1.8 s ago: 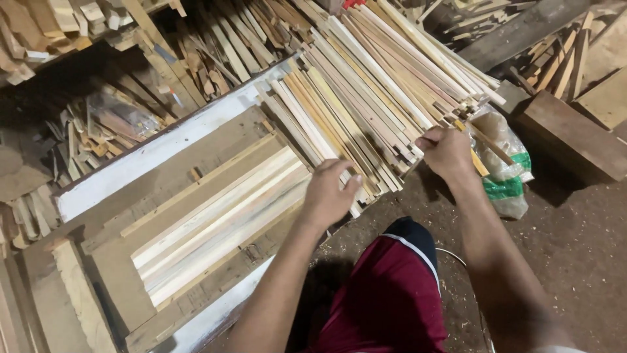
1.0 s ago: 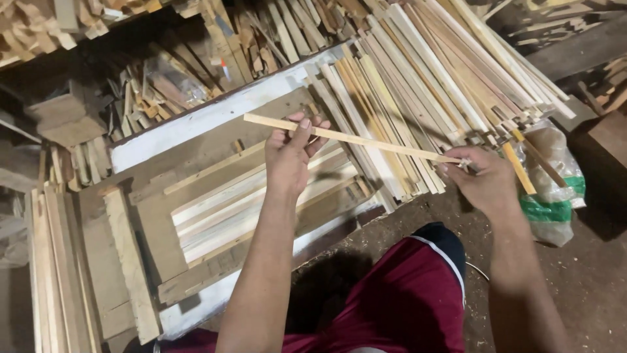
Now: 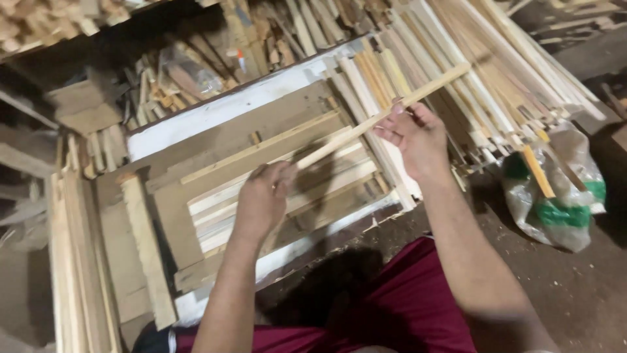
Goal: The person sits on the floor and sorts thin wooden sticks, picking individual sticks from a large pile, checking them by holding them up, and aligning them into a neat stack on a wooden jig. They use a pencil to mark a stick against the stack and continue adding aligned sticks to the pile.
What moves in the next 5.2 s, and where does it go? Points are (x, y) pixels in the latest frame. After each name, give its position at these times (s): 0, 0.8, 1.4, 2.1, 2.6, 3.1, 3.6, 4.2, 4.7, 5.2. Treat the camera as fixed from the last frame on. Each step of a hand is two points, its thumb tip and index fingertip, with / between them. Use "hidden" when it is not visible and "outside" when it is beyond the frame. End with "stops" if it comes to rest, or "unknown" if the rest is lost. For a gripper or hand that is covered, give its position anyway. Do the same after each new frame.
thin yellowish wooden stick: (377, 120) (270, 147) (277, 150) (267, 156) stops
thin whitish wooden stick: hidden hidden hidden hidden hidden hidden (403, 116) (394, 134) (397, 132) (313, 129)
left hand: (284, 185)/(289, 164) (199, 186)/(201, 174) (197, 187)/(198, 181) (269, 164)/(263, 154) (425, 153)/(424, 143) (446, 163)/(443, 157) (405, 105)/(399, 102) (312, 111)/(307, 95) (329, 164)/(321, 157) (291, 153)/(278, 134)
right hand: (396, 108)/(396, 104) (289, 141)/(287, 137) (296, 144)/(294, 140) (428, 115)/(427, 107) (515, 136)/(517, 134) (515, 138)/(516, 145) (471, 199)/(464, 204) (505, 159)/(507, 142) (397, 128)/(396, 116) (338, 147)/(330, 152)

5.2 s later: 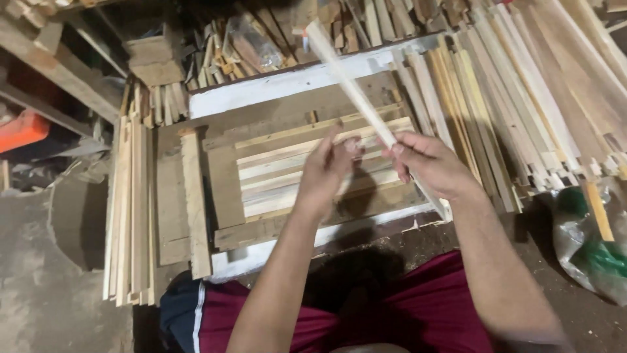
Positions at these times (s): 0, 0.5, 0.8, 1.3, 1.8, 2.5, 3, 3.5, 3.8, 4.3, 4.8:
thin whitish wooden stick: (377, 123) (321, 131) (317, 132) (318, 135) stops
thin greyish-tan wooden stick: hidden hidden hidden hidden hidden hidden hidden (511, 117) (500, 120) (518, 132) (534, 98)
left hand: (351, 143)/(337, 122) (249, 134)/(240, 135) (242, 144)/(233, 144) (239, 149)/(235, 147) (239, 152)/(236, 150) (248, 154)/(248, 151) (465, 168)/(466, 157) (522, 160)/(502, 149) (484, 101)/(484, 100) (409, 88)/(404, 82) (406, 168)/(403, 189)
right hand: (396, 145)/(385, 149) (379, 133)/(376, 121) (351, 129)/(349, 121) (348, 132)/(345, 126) (349, 133)/(346, 130) (376, 134)/(372, 123) (516, 179)/(526, 171) (538, 196)/(531, 197) (555, 219)/(544, 211) outside (489, 116)/(490, 110)

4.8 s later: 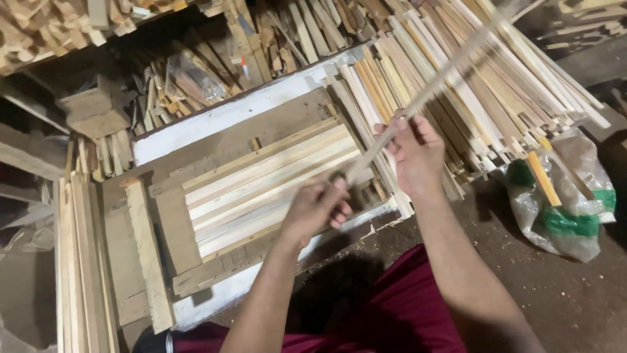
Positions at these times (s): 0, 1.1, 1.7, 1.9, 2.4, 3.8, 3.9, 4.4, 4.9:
thin greyish-tan wooden stick: (426, 95) (262, 149) (265, 155) (263, 153) (266, 153) (260, 142) stops
flat wooden straightedge with end block: (150, 255) (150, 255) (150, 255) (150, 255) (150, 255) (125, 242) (124, 244) (121, 236) (229, 180)
black pencil: hidden hidden hidden hidden hidden (139, 240) (139, 240) (167, 221) (265, 222)
left hand: (341, 177)/(345, 196) (190, 174)/(181, 178) (188, 186)/(188, 191) (193, 184)/(186, 188) (199, 185)/(194, 186) (140, 246)/(125, 251) (136, 248)/(121, 253) (136, 240)/(123, 245) (241, 184)/(220, 183)
right hand: (401, 115)/(402, 110) (287, 144)/(287, 136) (284, 144)/(283, 141) (287, 150)/(285, 137) (284, 158)/(291, 137) (156, 239)/(155, 237) (148, 239)/(151, 239) (165, 226)/(174, 227) (251, 227)/(267, 242)

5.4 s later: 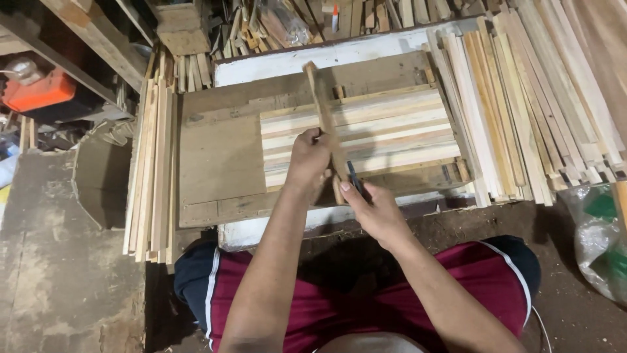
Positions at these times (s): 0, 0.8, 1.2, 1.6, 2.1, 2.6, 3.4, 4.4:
flat wooden straightedge with end block: (328, 133) (331, 123) (334, 144) stops
black pencil: (358, 186) (360, 190) (366, 192) (372, 197) (372, 205) (373, 207) (405, 198) (375, 205)
left hand: (325, 138)/(327, 133) (347, 132)/(325, 124) (334, 137)/(319, 110) (341, 140)/(331, 114) (343, 148)/(330, 112) (344, 149)/(329, 112) stops
right hand: (342, 182)/(347, 209) (343, 191)/(351, 211) (351, 194)/(357, 212) (356, 196)/(357, 217) (348, 206)/(348, 208) (353, 207)/(350, 211) (406, 177)/(381, 191) (353, 209)/(362, 230)

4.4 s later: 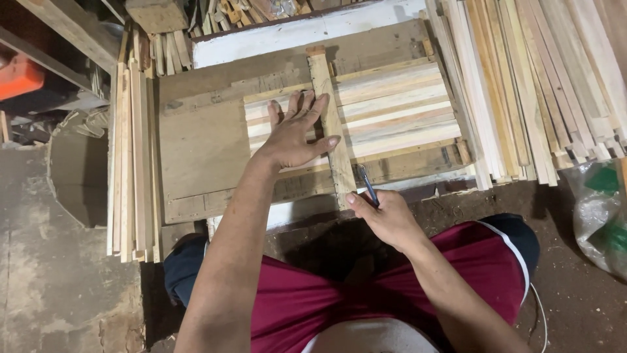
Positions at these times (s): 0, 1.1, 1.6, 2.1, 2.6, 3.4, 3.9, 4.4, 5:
black pencil: (373, 194) (372, 196) (371, 196) (372, 197) (374, 197) (351, 83) (373, 150) (386, 174) (351, 92)
right hand: (350, 199)/(359, 220) (346, 201)/(354, 224) (348, 200)/(354, 225) (349, 200)/(355, 224) (354, 201)/(356, 224) (336, 77)/(330, 83) (352, 140)/(345, 142) (363, 161)/(354, 158) (338, 84)/(330, 85)

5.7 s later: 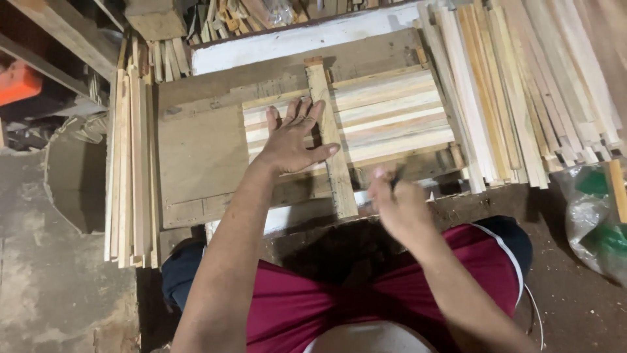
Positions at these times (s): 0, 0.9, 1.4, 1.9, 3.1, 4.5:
flat wooden straightedge with end block: (330, 138) (425, 124) stops
black pencil: (390, 182) (462, 183) (469, 186) hidden (469, 116) (456, 85)
left hand: (339, 149)/(320, 102) (440, 133)/(414, 85) stops
right hand: (375, 177)/(364, 207) (435, 184)/(441, 202) (439, 184)/(447, 206) (471, 187)/(449, 206) (458, 107)/(445, 108) (448, 76)/(434, 84)

